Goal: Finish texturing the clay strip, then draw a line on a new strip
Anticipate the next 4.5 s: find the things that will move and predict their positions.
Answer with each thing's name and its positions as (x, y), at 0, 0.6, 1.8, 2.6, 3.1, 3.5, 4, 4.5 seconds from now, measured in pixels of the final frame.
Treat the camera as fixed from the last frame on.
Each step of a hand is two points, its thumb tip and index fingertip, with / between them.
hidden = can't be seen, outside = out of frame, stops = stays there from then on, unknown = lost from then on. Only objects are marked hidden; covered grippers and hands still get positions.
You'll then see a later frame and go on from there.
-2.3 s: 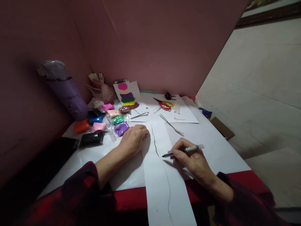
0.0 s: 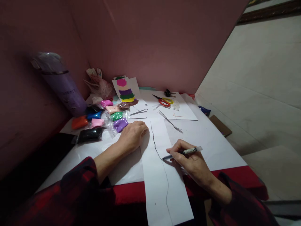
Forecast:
right hand: (171, 151)/(176, 159) (172, 152)/(177, 161) (171, 150)/(175, 158) (170, 148)/(173, 155) (167, 149)/(171, 155) (168, 150)/(173, 157) (168, 150)/(172, 157) (170, 151)/(175, 158)

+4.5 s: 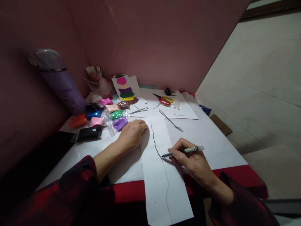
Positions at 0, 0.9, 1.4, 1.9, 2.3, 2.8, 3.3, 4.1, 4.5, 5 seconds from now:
black marker pen: (182, 152) (187, 161) (189, 162) (190, 164) (190, 165) (191, 166) (192, 168) (189, 161) stops
right hand: (170, 150)/(175, 157) (174, 157)/(177, 163) (176, 157)/(179, 165) (176, 159)/(180, 168) (177, 160)/(181, 169) (179, 161)/(182, 171) (179, 163)/(184, 174) (176, 156)/(178, 163) (177, 159)/(181, 168) (176, 157)/(180, 165)

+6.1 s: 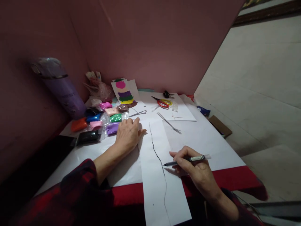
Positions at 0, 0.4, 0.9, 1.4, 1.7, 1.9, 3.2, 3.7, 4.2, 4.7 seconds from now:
black marker pen: (187, 161) (188, 159) (190, 154) (180, 158) (180, 157) (179, 157) (181, 160) (180, 158) (181, 159) (182, 161)
white paper strip with a wavy line: (160, 163) (161, 160) (153, 141) stops
left hand: (142, 129)/(138, 121) (144, 129)/(142, 117) (135, 120)/(138, 110) (149, 141)/(150, 142) (152, 147)/(151, 147) stops
right hand: (175, 155)/(179, 165) (176, 154)/(180, 164) (178, 149)/(180, 158) (169, 152)/(171, 160) (167, 153)/(170, 160) (167, 152)/(170, 159) (168, 154)/(172, 163) (168, 153)/(171, 160) (168, 154)/(172, 162) (169, 156)/(173, 165)

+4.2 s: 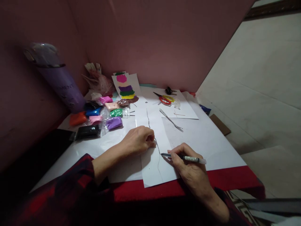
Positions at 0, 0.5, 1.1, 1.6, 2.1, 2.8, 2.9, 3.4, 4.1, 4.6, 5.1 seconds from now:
black marker pen: (183, 158) (184, 159) (183, 161) (183, 163) (182, 164) (182, 164) (183, 165) (184, 166) (185, 169) (188, 169) (183, 165)
right hand: (170, 152)/(173, 160) (170, 154)/(175, 163) (170, 156)/(175, 166) (169, 159)/(176, 168) (169, 159)/(175, 170) (170, 161)/(175, 171) (171, 161)/(174, 171) (172, 162)/(176, 172) (175, 166)/(180, 176) (176, 165)/(180, 175) (171, 160)/(175, 170)

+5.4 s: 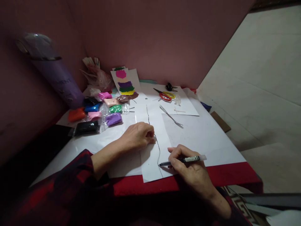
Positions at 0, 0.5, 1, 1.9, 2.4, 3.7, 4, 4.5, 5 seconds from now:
black marker pen: (182, 161) (182, 158) (183, 157) (184, 154) (182, 158) (183, 159) (184, 162) stops
right hand: (170, 157)/(175, 166) (170, 153)/(175, 162) (170, 152)/(174, 161) (171, 149)/(175, 158) (169, 153)/(175, 162) (172, 155)/(177, 165) (172, 157)/(177, 167) (172, 158)/(178, 168) (173, 160)/(179, 170)

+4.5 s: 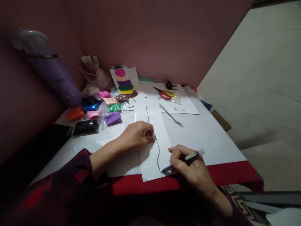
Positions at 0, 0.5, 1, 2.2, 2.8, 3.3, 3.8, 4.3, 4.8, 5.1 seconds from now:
right hand: (172, 158)/(178, 167) (172, 159)/(179, 169) (173, 159)/(180, 169) (173, 156)/(179, 167) (173, 159)/(179, 167) (170, 152)/(176, 161) stops

